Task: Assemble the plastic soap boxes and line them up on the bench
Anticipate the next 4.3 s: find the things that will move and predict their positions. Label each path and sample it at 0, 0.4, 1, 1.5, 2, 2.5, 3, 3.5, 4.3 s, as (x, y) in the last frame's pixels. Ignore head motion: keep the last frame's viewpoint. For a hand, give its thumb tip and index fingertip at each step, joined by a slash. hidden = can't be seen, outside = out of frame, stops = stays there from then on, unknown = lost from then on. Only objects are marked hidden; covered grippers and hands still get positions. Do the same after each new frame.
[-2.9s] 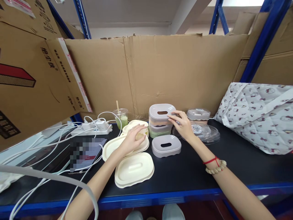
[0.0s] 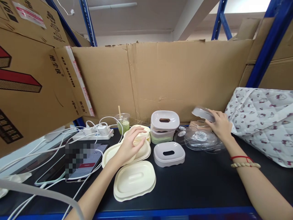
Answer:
lilac slotted soap box body: (204, 114) (184, 107) (148, 137) (151, 141) (133, 129) (138, 133) (148, 143) (161, 140) (171, 153)
clear lid with sticker: (204, 111) (187, 101) (151, 132) (155, 137) (197, 114) (189, 128) (183, 129) stops
cream soap box base: hidden hidden hidden hidden hidden hidden (149, 143) (146, 142) (140, 131)
left hand: (144, 138)/(147, 134) (154, 151)/(151, 129) (153, 146)/(152, 130) (148, 147)/(149, 132) (125, 123)/(133, 122) (131, 124)/(140, 126) (148, 149)/(151, 135) (140, 139)/(148, 137) (133, 130)/(137, 128)
right hand: (206, 118)/(206, 110) (189, 119)/(199, 106) (155, 149)/(155, 136) (157, 159)/(156, 130) (191, 120)/(198, 111) (180, 130)/(185, 122) (157, 160)/(157, 131) (162, 158)/(159, 129) (181, 165)/(170, 153)

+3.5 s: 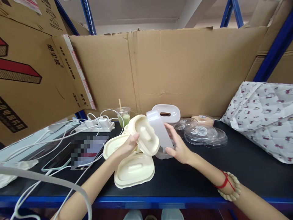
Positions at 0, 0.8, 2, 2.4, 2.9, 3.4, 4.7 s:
lilac slotted soap box body: (160, 133) (170, 146) (166, 142) stops
cream soap box base: (146, 134) (140, 124) stops
pink slotted soap box body: (202, 122) (202, 122) (202, 122) (202, 122) (224, 130) (221, 129) hidden
clear lid with sticker: (202, 119) (202, 119) (202, 119) (202, 119) (225, 125) (228, 115) (194, 123)
left hand: (139, 131)/(147, 130) (133, 123)/(137, 121) (132, 124)/(144, 127) (131, 124)/(143, 126) (131, 123)/(143, 124) (125, 121)/(135, 120) (125, 122)/(134, 120)
right hand: (160, 150)/(159, 123) (179, 157)/(170, 146) (204, 117)/(201, 118) (215, 117)/(218, 119) (211, 125)/(216, 120) (212, 115)/(222, 109) unknown

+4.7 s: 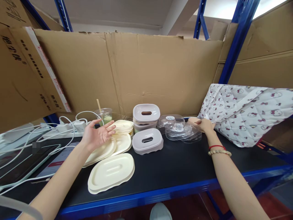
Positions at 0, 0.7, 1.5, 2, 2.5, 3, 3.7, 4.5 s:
pink slotted soap box body: hidden (195, 114) (133, 131) (136, 140) (136, 142) (145, 128) (146, 138) (145, 138)
cream soap box base: hidden hidden (135, 133) (138, 141) (138, 142) (126, 137) (118, 123) (119, 124)
left hand: (103, 123)/(113, 120) (103, 123)/(111, 121) (132, 150)/(126, 115) (130, 156)/(133, 123) (128, 162)/(133, 125) (122, 143)/(125, 120) (119, 125)/(109, 116) (115, 123)/(116, 122)

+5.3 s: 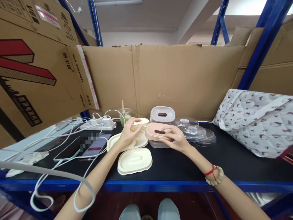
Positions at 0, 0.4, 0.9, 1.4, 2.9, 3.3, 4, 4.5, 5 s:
pink slotted soap box body: (159, 131) (144, 123) (108, 173) (133, 171) (148, 118) (149, 126) (147, 121) stops
clear lid with sticker: (185, 122) (185, 122) (185, 122) (185, 122) (185, 122) (185, 122) (184, 124) (183, 125) (182, 127)
cream soap box base: (140, 122) (136, 123) (129, 123) stops
cream soap box base: (135, 161) (135, 161) (137, 160) (152, 150) (147, 109) (150, 122) (147, 121) stops
left hand: (141, 125)/(141, 123) (129, 121)/(129, 115) (100, 170)/(101, 161) (115, 164)/(122, 156) (145, 110)/(145, 110) (148, 116)/(148, 116) (145, 116)/(145, 120) (140, 113)/(144, 114) (139, 112)/(145, 113)
right hand: (160, 139)/(159, 137) (141, 138)/(142, 137) (141, 191)/(137, 167) (153, 173)/(152, 170) (149, 119)/(150, 113) (151, 120)/(153, 114) (174, 110)/(175, 107) (178, 128)/(182, 116) (182, 138)/(180, 116)

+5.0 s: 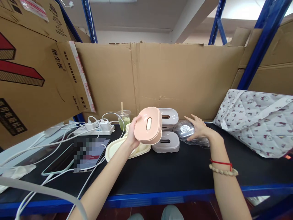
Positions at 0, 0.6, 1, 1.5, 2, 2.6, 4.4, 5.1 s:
pink slotted soap box body: (148, 125) (147, 124) (148, 118) (151, 121) (153, 123) (151, 120) (208, 125) (205, 126)
clear lid with sticker: (185, 129) (185, 128) (201, 105) (157, 120) (157, 120) (151, 118) (208, 122) (205, 123)
cream soap box base: (149, 125) (148, 124) (148, 119) (152, 122) (155, 124) hidden hidden hidden
left hand: (142, 115)/(148, 116) (140, 113)/(146, 114) (142, 112)/(143, 112) (151, 121)/(144, 115) (152, 123)/(147, 116) (149, 121)/(147, 115) (148, 119)/(145, 116) (156, 122)/(155, 126)
right hand: (186, 140)/(182, 118) (187, 137)/(180, 121) (190, 114)/(206, 97) (153, 129)/(159, 111) (151, 131)/(160, 111) (157, 127)/(161, 112) (209, 124)/(215, 121) (170, 127)/(165, 123)

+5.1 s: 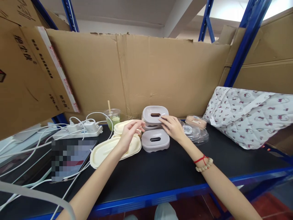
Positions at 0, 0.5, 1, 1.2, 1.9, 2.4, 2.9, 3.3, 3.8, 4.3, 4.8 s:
lilac slotted soap box body: (155, 115) (146, 116) (115, 117) (114, 118) (106, 117) (117, 118) (130, 124) (130, 123) (128, 127) (131, 130) (136, 137)
cream soap box base: (107, 152) (107, 152) (107, 152) (106, 153) (140, 115) (139, 119) (139, 122) (139, 121) (138, 122) (136, 126) (140, 131)
left hand: (145, 122)/(145, 125) (149, 124)/(147, 121) (105, 113)/(111, 112) (107, 113)/(112, 114) (97, 113)/(111, 113) (129, 113)/(127, 115) (137, 117)/(136, 116) (140, 119)/(135, 115) (135, 115)/(133, 114) (131, 115)/(131, 116) (133, 116)/(135, 119)
right hand: (161, 125)/(156, 121) (157, 129)/(148, 129) (130, 157)/(125, 147) (118, 159)/(115, 152) (137, 132)/(136, 131) (144, 129)/(146, 118) (147, 122)/(147, 111) (148, 121)/(146, 111) (146, 123)/(146, 109) (168, 113)/(166, 107) (165, 128)/(169, 120)

